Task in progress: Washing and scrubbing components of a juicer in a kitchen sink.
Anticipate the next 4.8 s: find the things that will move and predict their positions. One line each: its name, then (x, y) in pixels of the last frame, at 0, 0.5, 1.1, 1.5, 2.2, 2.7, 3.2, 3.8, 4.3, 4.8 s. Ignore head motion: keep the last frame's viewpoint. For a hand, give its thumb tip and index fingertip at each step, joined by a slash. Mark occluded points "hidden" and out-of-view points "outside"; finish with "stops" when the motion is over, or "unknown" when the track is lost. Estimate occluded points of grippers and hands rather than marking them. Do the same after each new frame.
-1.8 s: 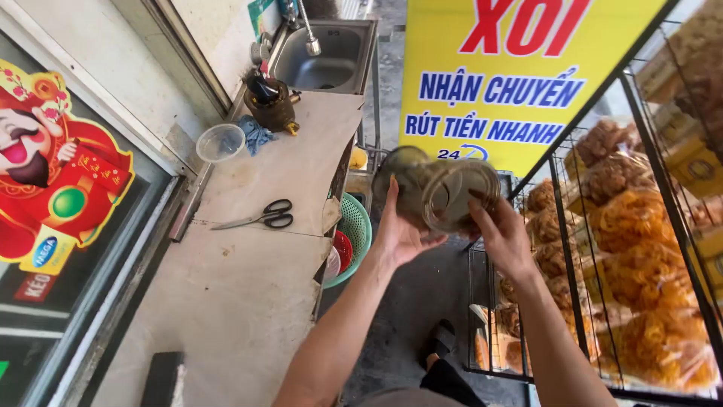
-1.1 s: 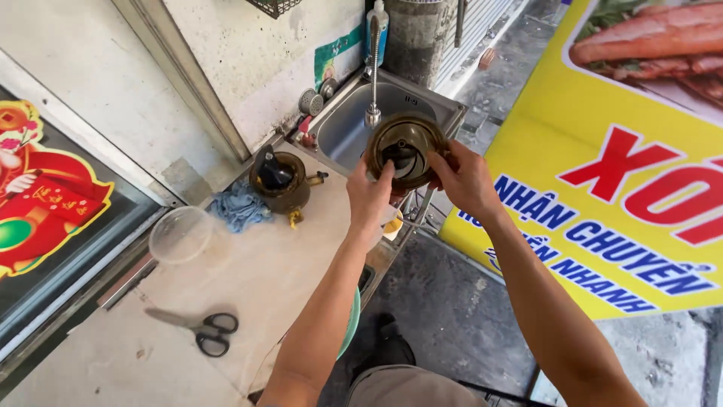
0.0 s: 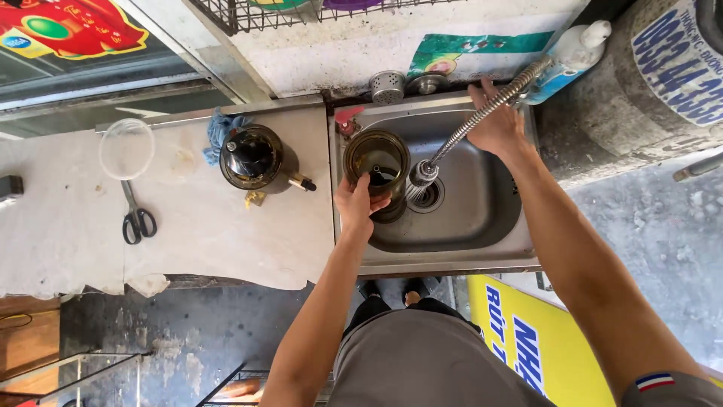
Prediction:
smoky translucent juicer feed chute lid: (377, 167) (401, 165) (408, 187) (409, 188) (422, 198) (426, 189) (418, 188) (419, 189) (423, 183) (427, 184)
chrome faucet sprayer on flexible hose: (425, 172) (426, 170) (420, 161) (416, 162) (425, 158) (424, 162) (422, 160) (419, 167) (434, 166) (446, 174)
left hand: (365, 173)/(366, 167) (387, 162)/(389, 158) (408, 162)/(406, 149) (410, 166)/(407, 159) (410, 174)/(426, 158) (402, 178)/(414, 160) (396, 181)/(405, 161) (410, 170)/(396, 166) (416, 174)/(425, 153) (434, 169)/(432, 152)
right hand: (470, 116)/(481, 82) (429, 166)/(423, 158) (424, 151)/(422, 144) (423, 156)/(419, 149) (421, 160)/(419, 152) (424, 158)/(424, 150) (420, 159)/(420, 150) (418, 161)/(418, 153) (429, 166)/(427, 159) (453, 172)/(450, 164)

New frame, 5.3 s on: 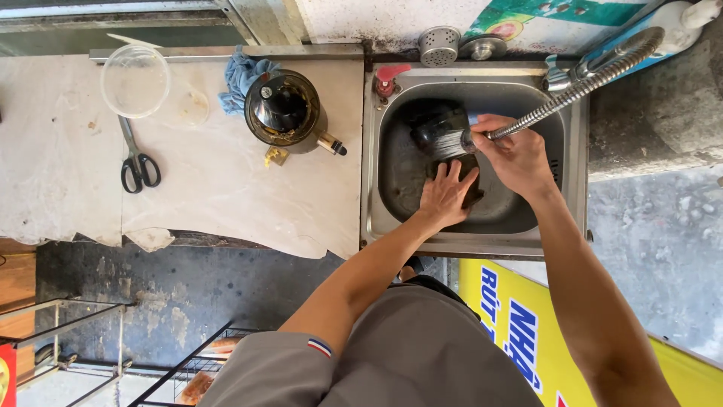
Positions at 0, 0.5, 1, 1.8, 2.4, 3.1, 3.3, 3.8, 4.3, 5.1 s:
smoky translucent juicer feed chute lid: (443, 153) (444, 146) (444, 168) (426, 170) (441, 170) (424, 125) (422, 124) (434, 133) (426, 138) (422, 119)
chrome faucet sprayer on flexible hose: (472, 139) (477, 145) (477, 145) (455, 117) (458, 128) (460, 119) (456, 117) (478, 121) (466, 123) (461, 127)
left hand: (467, 210)/(476, 170) (440, 141)/(455, 149) (430, 161)/(425, 136) (416, 157)/(410, 133) (427, 136)/(435, 133) (437, 154)/(431, 150) (436, 155)/(433, 153) (419, 164)/(425, 164) (411, 172)/(410, 176) (433, 147)/(428, 130)
right hand: (479, 140)/(478, 131) (483, 149)/(462, 147) (451, 161)/(455, 139) (433, 128)/(449, 99) (434, 134)/(447, 122) (461, 90)/(455, 94) (456, 92)/(456, 99) (481, 120)/(476, 109) (469, 123)/(466, 113) (462, 124)/(460, 113)

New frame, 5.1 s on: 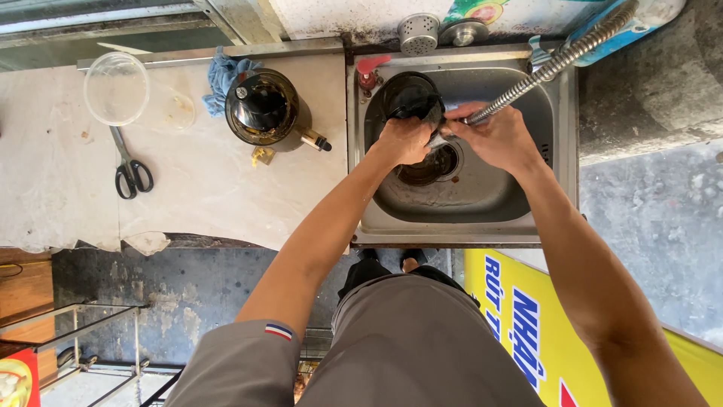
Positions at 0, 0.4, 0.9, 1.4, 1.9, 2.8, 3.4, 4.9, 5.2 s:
smoky translucent juicer feed chute lid: (415, 122) (446, 150) (445, 158) (451, 150) (440, 139) (440, 160) (429, 156) (434, 163) (440, 162)
chrome faucet sprayer on flexible hose: (450, 129) (474, 156) (474, 152) (511, 170) (512, 172) (454, 148) (459, 147) (477, 153) (477, 153)
left hand: (427, 149)/(422, 133) (461, 129)/(434, 145) (421, 119)/(426, 130) (489, 155)/(479, 125) (482, 147)/(483, 120) (441, 139)/(445, 125) (420, 136)/(426, 125) (406, 138)/(438, 145) (409, 136)/(440, 142)
right hand: (450, 125)/(448, 115) (479, 157)/(475, 150) (476, 152)/(475, 143) (515, 171)/(514, 161) (516, 171)/(514, 161) (460, 150)/(458, 142) (449, 167)/(474, 175) (418, 173)/(414, 166) (426, 169)/(427, 165)

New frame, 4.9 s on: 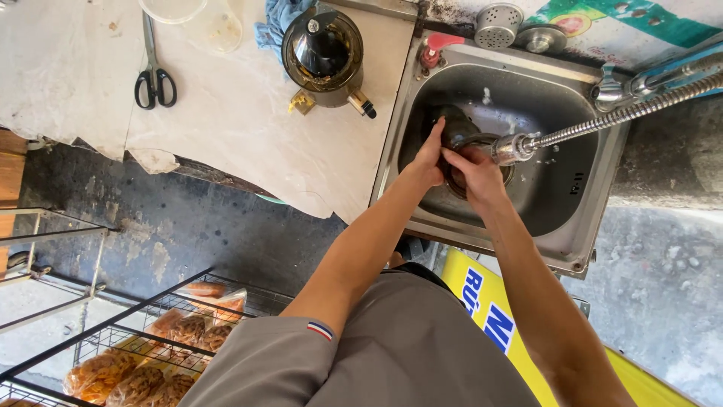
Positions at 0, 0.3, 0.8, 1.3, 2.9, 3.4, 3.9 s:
smoky translucent juicer feed chute lid: (465, 149) (471, 150) (467, 153) (473, 133) (125, 223) (264, 153) hidden
chrome faucet sprayer on flexible hose: (514, 148) (514, 148) (514, 148) (491, 121) hidden hidden hidden
left hand: (442, 117)/(471, 133) (447, 115)/(474, 131) (455, 117)/(475, 140) (433, 116)/(478, 120) (111, 241)/(124, 216) (289, 148)/(270, 165) (250, 192)/(237, 195)
right hand: (450, 154)/(447, 147) (457, 152)/(459, 149) (469, 178)/(473, 175) (485, 119)/(498, 108) unknown

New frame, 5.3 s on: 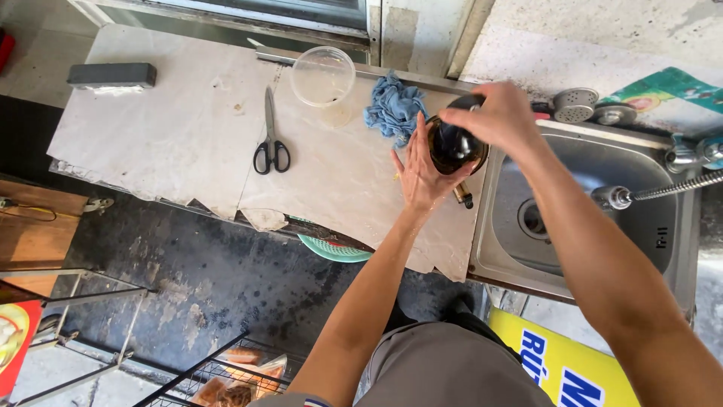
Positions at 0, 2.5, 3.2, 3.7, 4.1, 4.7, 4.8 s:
black juicer auger: (456, 136) (489, 169) (514, 205) (511, 203) stops
chrome faucet sprayer on flexible hose: (612, 198) (548, 169) (592, 185) (590, 187) stops
left hand: (476, 169)/(417, 115) (538, 191)/(519, 158) (551, 212)/(547, 180) (549, 211)/(540, 179) (550, 209)/(533, 181) (549, 209)/(535, 177) (549, 208)/(535, 176)
right hand: (445, 117)/(463, 113) (567, 175)/(562, 166) (594, 185)/(591, 177) (590, 187)/(588, 180) stops

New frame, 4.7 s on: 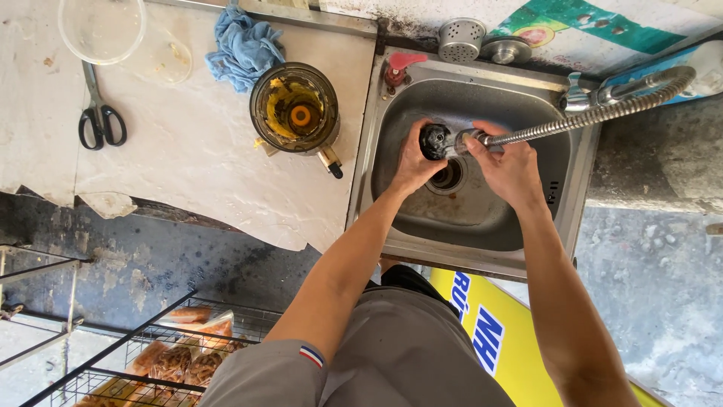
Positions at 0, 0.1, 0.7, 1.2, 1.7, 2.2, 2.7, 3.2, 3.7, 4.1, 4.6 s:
right hand: (469, 140)/(478, 125) (469, 143)/(478, 126) (469, 137)/(482, 120) (467, 159)/(476, 137) (450, 150)/(456, 145) (454, 154)/(469, 137) (451, 153)/(471, 123) (447, 151)/(468, 123) (449, 157)/(468, 131) (450, 160)/(471, 134) (450, 146)/(471, 119)

